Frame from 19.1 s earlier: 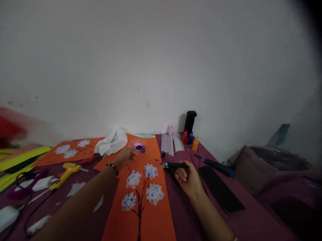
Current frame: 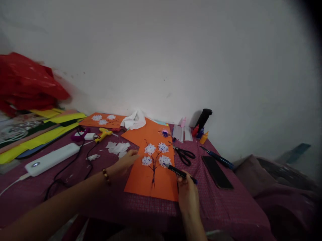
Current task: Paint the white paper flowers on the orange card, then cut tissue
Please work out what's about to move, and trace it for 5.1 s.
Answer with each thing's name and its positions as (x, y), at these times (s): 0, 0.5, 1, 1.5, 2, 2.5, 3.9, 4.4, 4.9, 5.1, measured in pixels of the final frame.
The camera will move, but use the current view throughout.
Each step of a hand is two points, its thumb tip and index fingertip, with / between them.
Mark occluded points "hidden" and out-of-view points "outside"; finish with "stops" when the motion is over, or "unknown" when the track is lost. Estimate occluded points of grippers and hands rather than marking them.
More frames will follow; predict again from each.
orange card with four paper flowers: (154, 166) (154, 166) (153, 165) (150, 155) (149, 157) (155, 153) (154, 138) (147, 130) (155, 137) (154, 137)
black marker pen: hidden (180, 174) (182, 174) (201, 164) (175, 151) (184, 153) (174, 154) (178, 152) (182, 150) (180, 149)
left hand: (141, 155)/(140, 155) (137, 149)/(138, 150) (144, 151)/(144, 154) (135, 147)/(139, 146) (134, 145)/(136, 146) (138, 152)/(141, 152) (140, 147)/(141, 148) (135, 145)/(137, 145) (137, 151)/(140, 150) (138, 150)/(141, 150)

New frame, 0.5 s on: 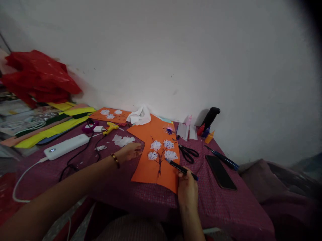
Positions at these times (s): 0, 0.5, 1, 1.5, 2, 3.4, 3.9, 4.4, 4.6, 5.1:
orange card with four paper flowers: (159, 161) (155, 159) (153, 150) (152, 151) (158, 148) (158, 133) (152, 125) (159, 133) (158, 133) (167, 132)
black marker pen: (182, 169) (183, 170) (203, 162) (178, 147) (187, 150) (177, 150) (181, 148) (185, 147) (183, 145) (188, 146)
left hand: (141, 143)/(142, 144) (148, 145)/(148, 149) (140, 140)/(143, 140) (138, 139)/(140, 140) (142, 145)/(144, 145) (144, 142)/(145, 143) (139, 139)/(141, 139) (141, 144)/(144, 144) (141, 144)/(144, 144) (135, 135)/(139, 139)
right hand: (184, 170)/(180, 170) (190, 172)/(185, 175) (203, 165)/(205, 162) (174, 143)/(173, 143) (183, 145)/(182, 146) (173, 148)/(173, 146) unknown

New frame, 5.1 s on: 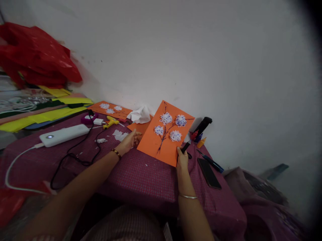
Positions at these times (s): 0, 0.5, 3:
orange card with four paper flowers: (167, 133) (168, 135) (152, 147)
left hand: (140, 131)/(142, 136) (141, 136)/(142, 136) (121, 179)/(130, 170)

